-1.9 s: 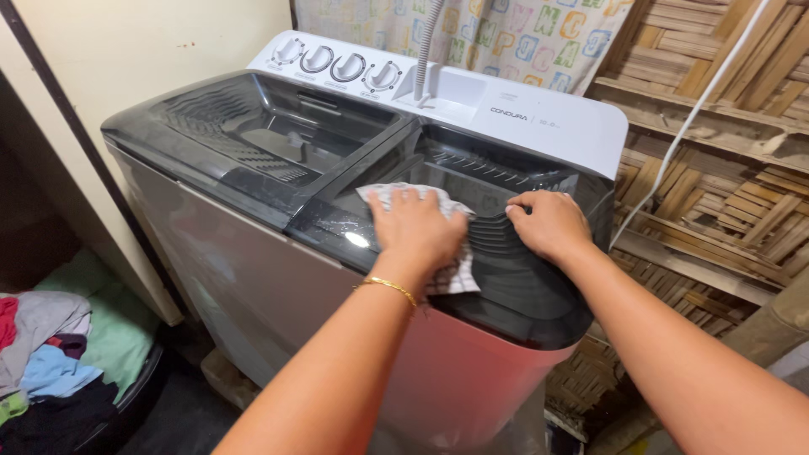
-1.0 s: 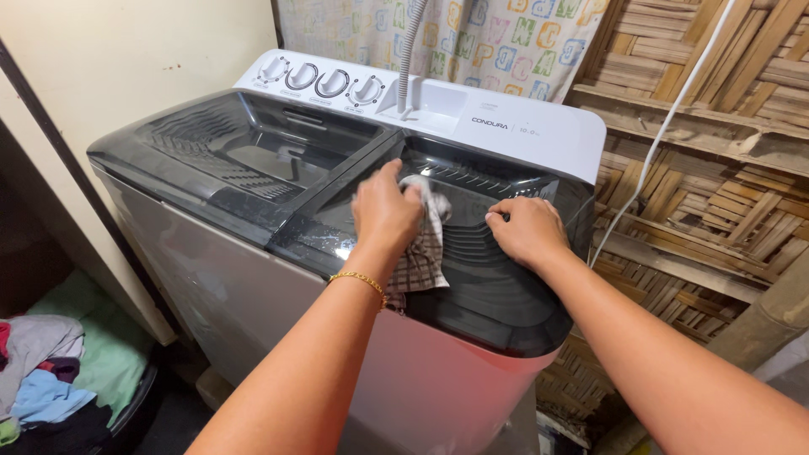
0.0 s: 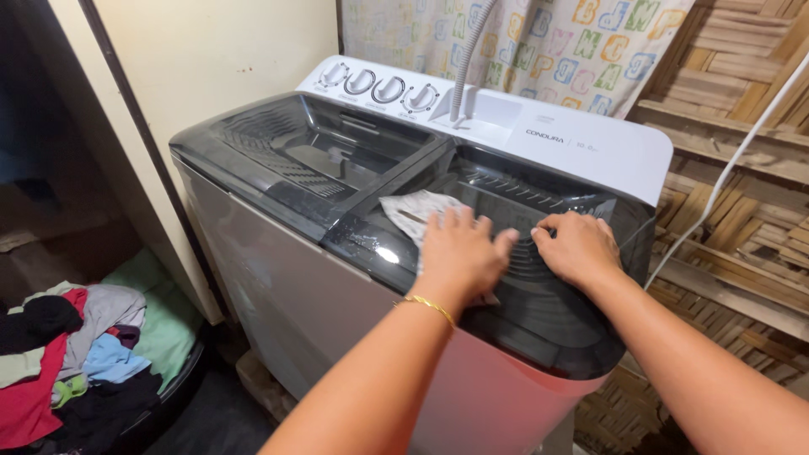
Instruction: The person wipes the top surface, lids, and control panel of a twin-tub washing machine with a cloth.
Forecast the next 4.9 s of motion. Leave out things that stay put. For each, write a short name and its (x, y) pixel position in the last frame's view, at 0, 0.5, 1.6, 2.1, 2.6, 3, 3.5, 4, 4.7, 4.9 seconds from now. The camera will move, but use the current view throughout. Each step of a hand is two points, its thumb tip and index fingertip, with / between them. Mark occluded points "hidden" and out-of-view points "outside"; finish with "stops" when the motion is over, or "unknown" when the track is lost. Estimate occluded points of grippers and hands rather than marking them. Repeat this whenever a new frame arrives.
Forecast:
white checkered cloth: (436, 234) (380, 226) (455, 252) (401, 232) (466, 269) (463, 268) (555, 257) (533, 279) (575, 265) (569, 274)
left hand: (511, 231)/(482, 222) (427, 210)/(418, 206) (521, 244)/(501, 237) (460, 210)/(439, 211) (460, 183)/(455, 199) (407, 186)/(390, 181) (424, 199)/(398, 197) (427, 201)/(406, 197) (429, 203)/(409, 207) (430, 204)/(414, 205)
right hand: (537, 231)/(541, 231) (539, 233)/(538, 228) (538, 231)/(539, 228) (538, 231)/(539, 229) (529, 220)/(534, 219) (426, 211)/(436, 212) (527, 225)/(534, 221) (492, 235)/(499, 240) (550, 228)/(556, 221) (549, 232)/(549, 226)

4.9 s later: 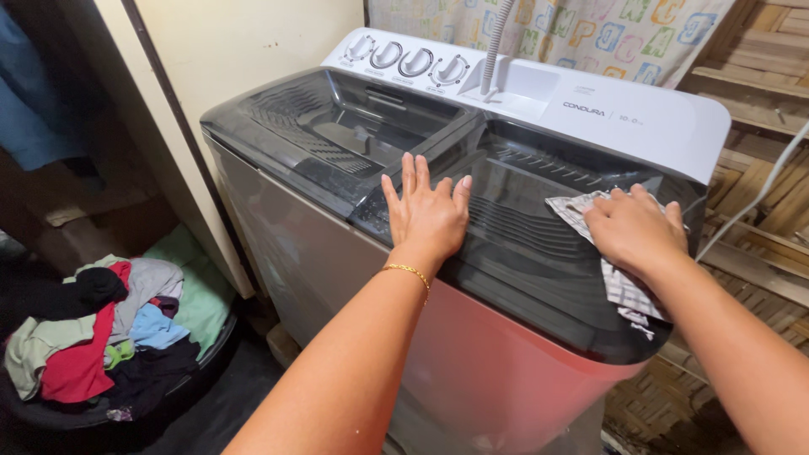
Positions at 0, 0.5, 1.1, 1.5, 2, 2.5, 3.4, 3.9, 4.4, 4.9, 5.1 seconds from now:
white checkered cloth: (617, 255) (636, 227) (629, 251) (631, 243) (582, 271) (616, 252) (523, 255) (579, 237) (502, 242) (501, 228) (507, 231)
left hand: (467, 179)/(449, 181) (467, 181)/(449, 182) (464, 184)/(447, 188) (466, 184)/(450, 186) (464, 192)/(447, 188) (461, 193)/(448, 185) (462, 176)/(444, 185) (461, 173)/(445, 183) (462, 168)/(442, 159) (482, 204)/(461, 187) (477, 200)/(459, 191)
right hand: (594, 211)/(594, 203) (619, 191)/(619, 184) (601, 207)/(599, 196) (607, 202)/(607, 193) (544, 224)/(541, 213) (583, 212)/(579, 204) (474, 212)/(478, 193) (531, 204)/(542, 196) (471, 156)/(463, 174) (575, 200)/(592, 186) (578, 206)/(589, 194)

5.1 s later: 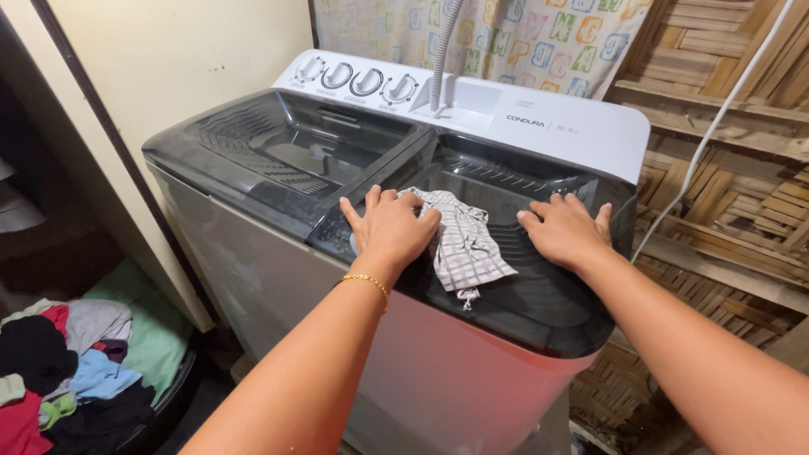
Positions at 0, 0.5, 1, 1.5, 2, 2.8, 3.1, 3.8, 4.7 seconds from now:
white checkered cloth: (460, 243) (443, 236) (380, 224) (388, 240) (357, 229) (343, 215) (333, 201) (255, 186) (240, 191)
left hand: (432, 215)/(415, 207) (496, 224)/(471, 206) (422, 207)/(415, 200) (433, 211)/(420, 205) (400, 195)/(369, 181) (382, 179)/(358, 173) (362, 164)/(349, 175) (282, 164)/(275, 169) (265, 170)/(262, 172)
right hand: (525, 215)/(534, 204) (525, 218)/(538, 204) (524, 216)/(534, 204) (523, 219)/(533, 207) (525, 221)/(534, 207) (523, 221)/(535, 206) (467, 211)/(487, 203) (345, 185)/(378, 184) (343, 187)/(369, 189)

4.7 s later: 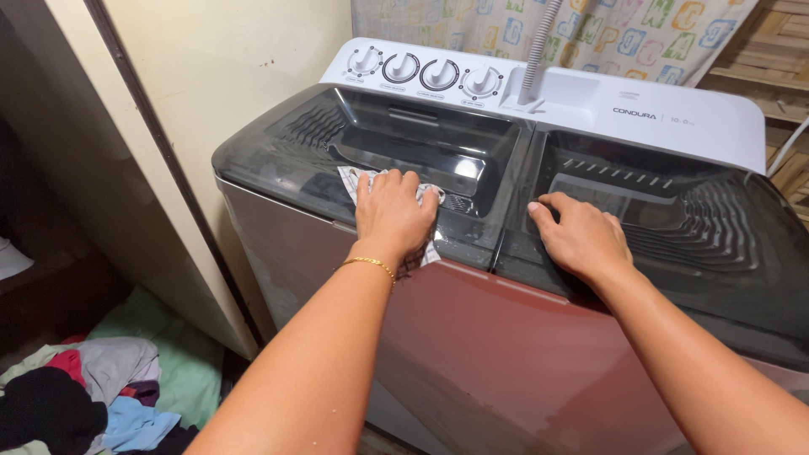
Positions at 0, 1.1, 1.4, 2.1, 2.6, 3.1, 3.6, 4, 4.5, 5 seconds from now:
white checkered cloth: (394, 215) (394, 217) (423, 229) (388, 210) (390, 213) (387, 217) (346, 191) (349, 185) (402, 199) (376, 197)
left hand: (432, 191)/(414, 191) (433, 191)/(412, 187) (467, 208)/(445, 196) (432, 189)/(412, 180) (428, 189)/(410, 182) (424, 195)/(407, 188) (386, 172)/(366, 163) (389, 164)/(367, 159) (435, 173)/(427, 179) (406, 176)/(397, 175)
right hand: (535, 207)/(544, 205) (538, 214)/(546, 209) (537, 214)/(546, 210) (538, 213)/(545, 206) (536, 210)/(543, 205) (504, 177)/(520, 167) (484, 182)/(500, 163) (482, 187)/(501, 165) stops

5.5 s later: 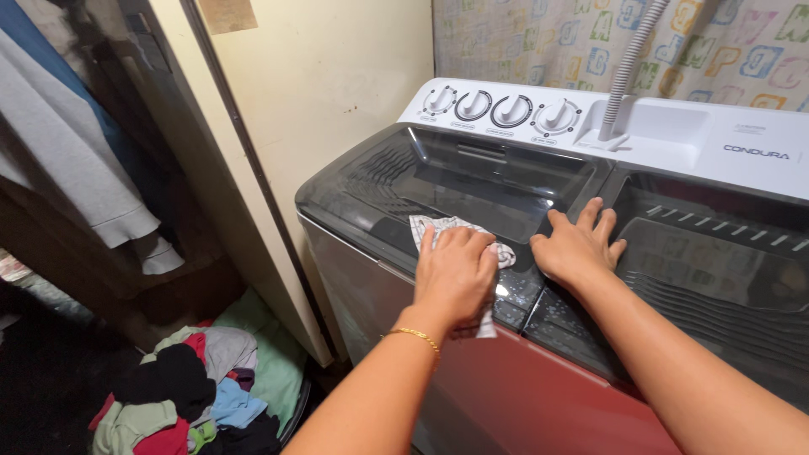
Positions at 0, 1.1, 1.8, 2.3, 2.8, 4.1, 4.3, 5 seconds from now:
white checkered cloth: (460, 268) (415, 252) (450, 266) (449, 265) (448, 266) (381, 232) (354, 224) (319, 198)
left hand: (492, 249)/(490, 241) (447, 238)/(442, 221) (486, 251)/(477, 239) (483, 247)/(477, 237) (479, 255)/(475, 243) (409, 214)/(405, 210) (383, 207)/(376, 203) (343, 188)/(342, 176)
right hand: (536, 240)/(552, 213) (532, 245)/(550, 218) (533, 244)/(550, 217) (534, 243)/(549, 217) (530, 243)/(547, 216) (533, 241)/(552, 210) (529, 242)/(552, 210) (432, 221)/(463, 210)

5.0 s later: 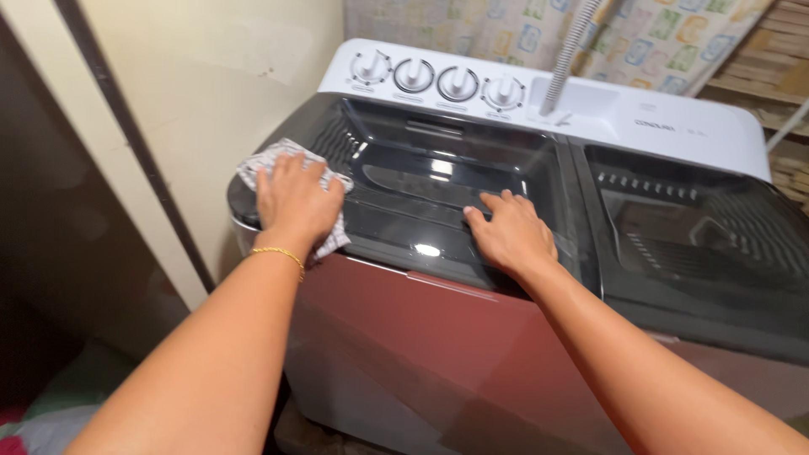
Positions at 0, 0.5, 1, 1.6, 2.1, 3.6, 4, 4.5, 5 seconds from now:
white checkered cloth: (295, 196) (297, 208) (276, 196) (412, 223) (340, 198) (476, 257) (553, 264) (618, 234) (618, 238)
left hand: (335, 180)/(320, 164) (342, 198)/(324, 176) (308, 177)/(294, 152) (452, 209)/(439, 211) (376, 191)/(371, 189) (464, 152)/(443, 155) (546, 192)/(516, 184) (632, 211)/(586, 201) (649, 238)/(604, 209)
right hand: (470, 212)/(486, 195) (468, 213)/(488, 189) (470, 214)/(489, 192) (470, 210)/(491, 191) (473, 209)/(492, 195) (480, 229)/(471, 217) (560, 240)/(554, 241) (644, 234)/(625, 220) (615, 231)/(602, 208)

